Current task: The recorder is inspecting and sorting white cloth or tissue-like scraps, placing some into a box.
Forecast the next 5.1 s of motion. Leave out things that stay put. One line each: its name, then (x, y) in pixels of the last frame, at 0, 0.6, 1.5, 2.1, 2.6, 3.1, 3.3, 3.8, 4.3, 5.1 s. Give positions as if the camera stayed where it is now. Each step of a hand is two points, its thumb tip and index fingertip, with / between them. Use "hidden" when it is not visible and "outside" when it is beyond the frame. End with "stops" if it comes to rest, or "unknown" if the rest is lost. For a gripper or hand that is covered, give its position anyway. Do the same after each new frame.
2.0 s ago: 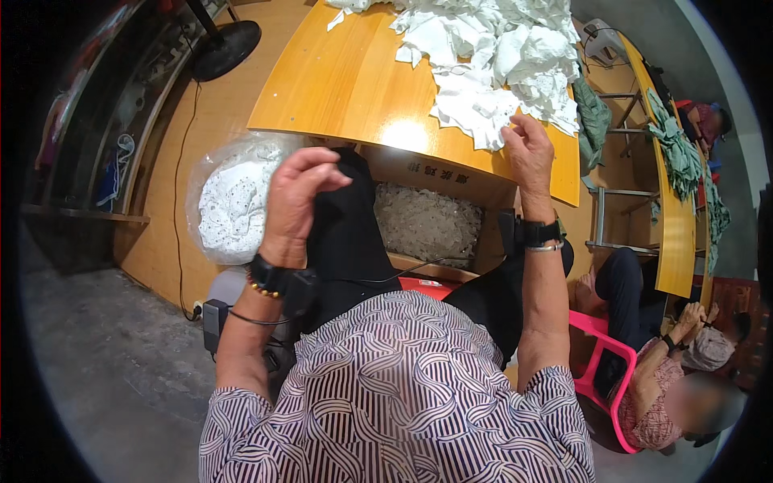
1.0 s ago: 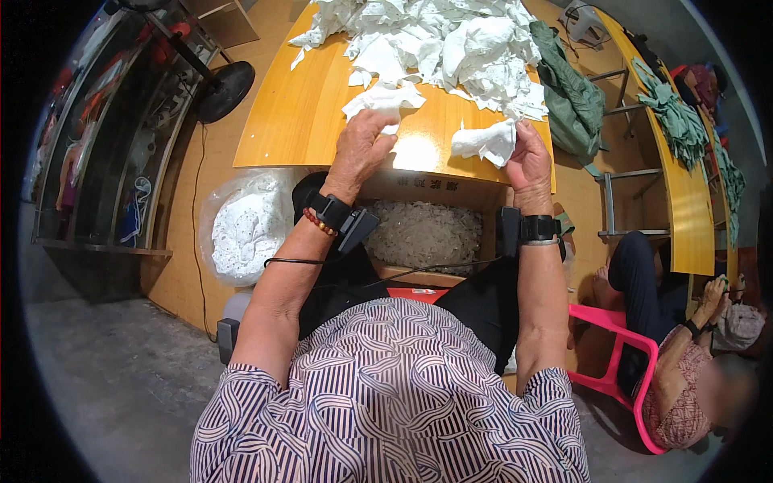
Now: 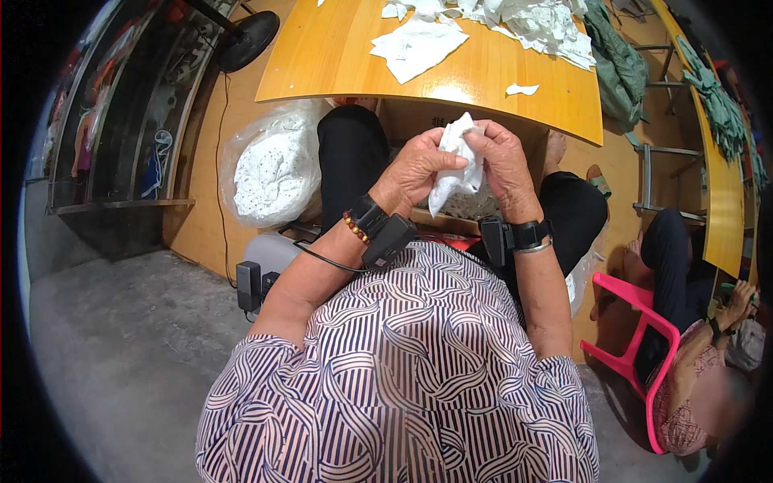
white cloth scrap: (457, 163) (438, 176) (451, 161) (484, 159) (472, 164) (517, 161) (501, 160) (458, 177) (436, 167) (349, 129)
left hand: (464, 160)/(469, 136) (441, 171)/(459, 145) (424, 134)/(428, 130) (440, 141)/(456, 151) (437, 162)/(440, 166) (425, 145)/(422, 156) (442, 158)/(433, 140) (469, 167)/(464, 121) (436, 136)/(448, 138) (317, 104)/(340, 90)
right hand: (471, 135)/(464, 127) (467, 146)/(463, 132) (473, 154)/(465, 140) (496, 148)/(483, 131) (490, 148)/(485, 138) (531, 143)/(529, 126) (514, 142)/(508, 129) (443, 145)/(437, 146) (469, 158)/(469, 165) (486, 145)/(487, 140)

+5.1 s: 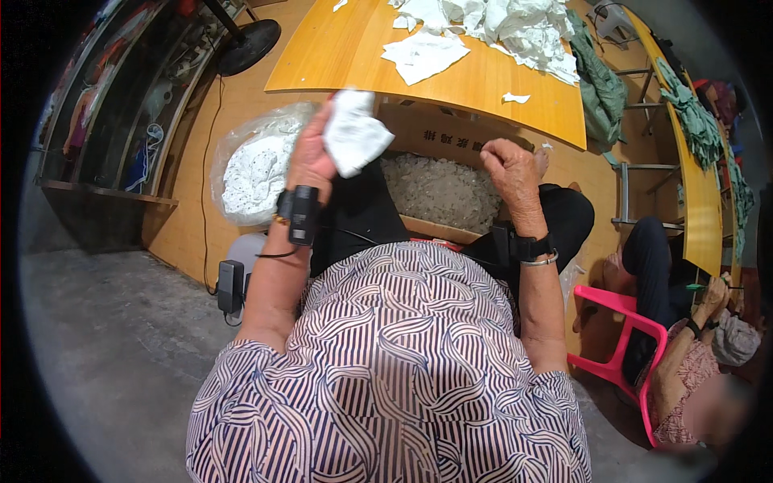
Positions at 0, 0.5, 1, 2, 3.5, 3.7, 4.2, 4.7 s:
flat white cloth scrap: (424, 56) (424, 56) (440, 74) (446, 175) (424, 212) (415, 213) (424, 202) (425, 219)
tiny white scrap: (516, 98) (463, 155) hidden hidden hidden hidden hidden hidden
left hand: (327, 104)/(348, 94) (262, 181)/(269, 190) (324, 152)/(338, 142) (439, 140)/(444, 138) (431, 180)/(436, 181) (426, 186)/(432, 178) (424, 169)/(430, 165) (429, 211)/(431, 212)
right hand: (484, 156)/(485, 152) (473, 146)/(486, 143) (442, 113)/(439, 109) (457, 177)/(451, 169) (453, 187)/(454, 192) (446, 187)/(444, 189) (439, 204)/(439, 205) (443, 179)/(452, 182)

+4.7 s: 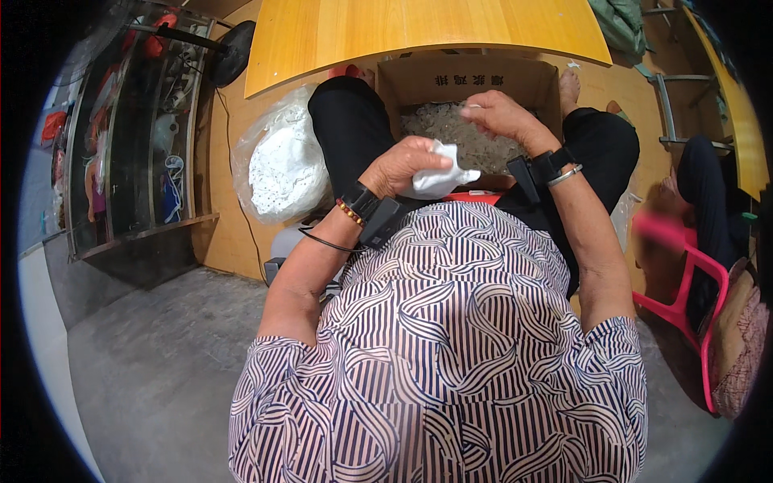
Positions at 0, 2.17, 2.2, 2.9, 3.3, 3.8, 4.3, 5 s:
small speckled white cloth scrap: hidden outside outside (464, 110) (465, 118) (456, 101) (431, 128) (441, 160)
left hand: (448, 162)/(453, 162) (302, 128)/(313, 113) (314, 121)/(326, 105) (446, 85)/(452, 76) (437, 99)/(441, 88) (431, 111)/(455, 114) (417, 112)/(423, 102) (447, 149)/(459, 134)
right hand: (458, 123)/(470, 123) (456, 25)/(450, 3) (459, 35)/(451, 12) (484, 156)/(480, 152) (477, 98)/(478, 100) (453, 129)/(460, 119) (464, 141)/(467, 143) (457, 104)/(459, 109)

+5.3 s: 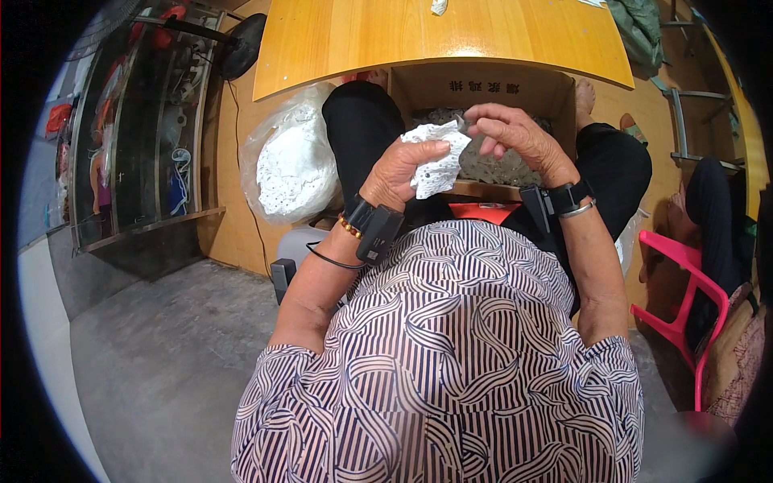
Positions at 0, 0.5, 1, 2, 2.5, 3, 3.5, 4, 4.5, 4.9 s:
small speckled white cloth scrap: (437, 157) (434, 159) (428, 160) (284, 166) hidden hidden hidden hidden hidden hidden
wide speckled white cloth scrap: hidden hidden hidden outside outside (451, 16) (464, 58) (446, 75) (441, 75) (445, 82)
ragged speckled white cloth scrap: hidden hidden hidden hidden hidden outside (440, 15) stops
tiny white scrap: (438, 6) (438, 6) (438, 6) (467, 76) hidden hidden hidden hidden hidden hidden
left hand: (444, 145)/(456, 131) (437, 144)/(450, 133) (424, 146)/(438, 134) (293, 178)/(302, 178) (303, 143)/(309, 132) (419, 103)/(434, 95) (462, 74)/(477, 72) (444, 89)/(448, 72) (442, 84)/(445, 67) (448, 94)/(450, 78)
right hand: (483, 120)/(475, 114) (457, 145)/(445, 129) (444, 145)/(427, 123) (457, 56)/(465, 48) outside (490, 47)/(500, 54) (496, 115)/(501, 111) (497, 99)/(505, 85) (501, 122)/(498, 117) (481, 87)/(482, 76)

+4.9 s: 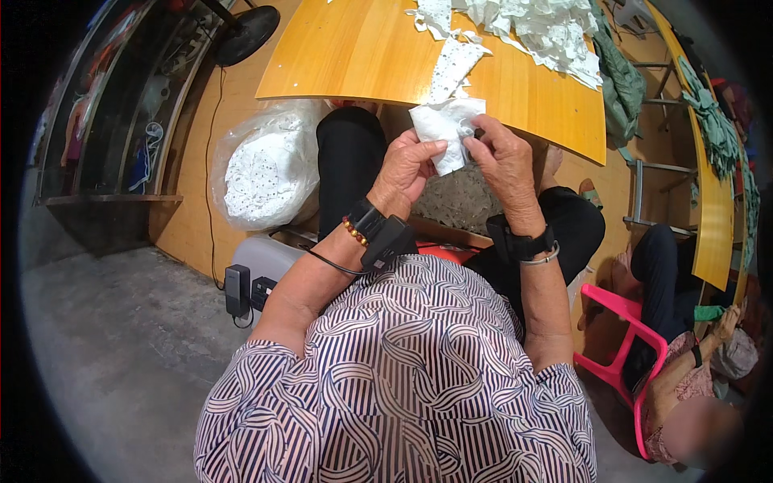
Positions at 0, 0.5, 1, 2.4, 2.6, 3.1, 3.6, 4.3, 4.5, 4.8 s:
wide speckled white cloth scrap: (447, 130) (443, 157) (474, 159) (392, 171) (396, 159) (371, 152) (257, 177) hidden hidden hidden
ragged speckled white cloth scrap: (454, 68) (454, 68) (454, 68) (454, 68) (454, 68) (454, 68) (452, 66) (488, 86) (483, 107) (465, 115)
left hand: (442, 140)/(445, 125) (441, 167)/(452, 142) (405, 151)/(411, 144) (386, 138)/(405, 128) (382, 132)/(405, 122) (353, 128)/(374, 113) (255, 189)/(259, 193) (383, 101)/(412, 100) (413, 107)/(439, 111) (445, 103)/(471, 112)
right hand: (472, 140)/(475, 130) (473, 171)/(470, 152) (487, 150)/(488, 130) (472, 180)/(479, 163) (445, 177)/(438, 167) (443, 167)/(439, 159) (444, 104)/(449, 95) (527, 70)/(516, 68) (525, 95)/(513, 90) (496, 141)/(485, 135)

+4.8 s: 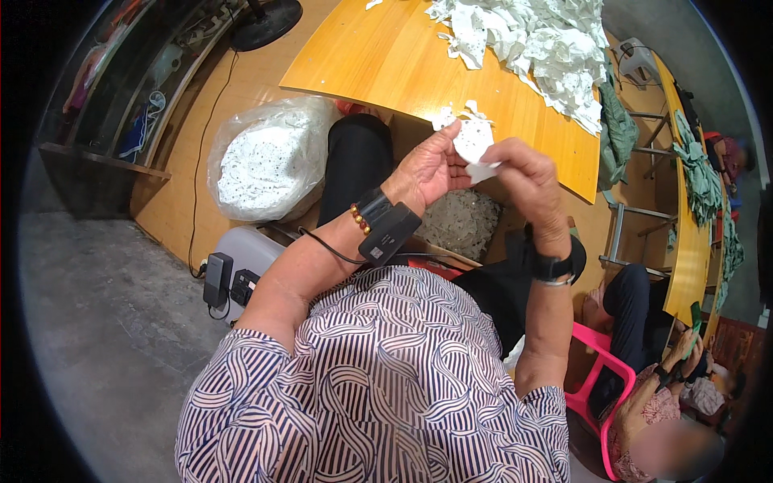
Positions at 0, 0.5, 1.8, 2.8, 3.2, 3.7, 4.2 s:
ragged speckled white cloth scrap: (473, 142) (453, 175) (447, 205) (447, 209) (441, 216) (429, 197) (294, 131)
left hand: (457, 128)/(478, 141) (455, 153)/(469, 145) (449, 181)/(456, 181) (440, 185)/(448, 191) (448, 201)/(457, 200) (424, 168)/(437, 167) (263, 113)/(277, 100)
right hand: (500, 170)/(491, 163) (496, 176)/(498, 162) (464, 193)/(461, 196) (458, 210)/(464, 209) (461, 195)/(449, 185) (468, 197)/(476, 177) (475, 142)/(476, 133)

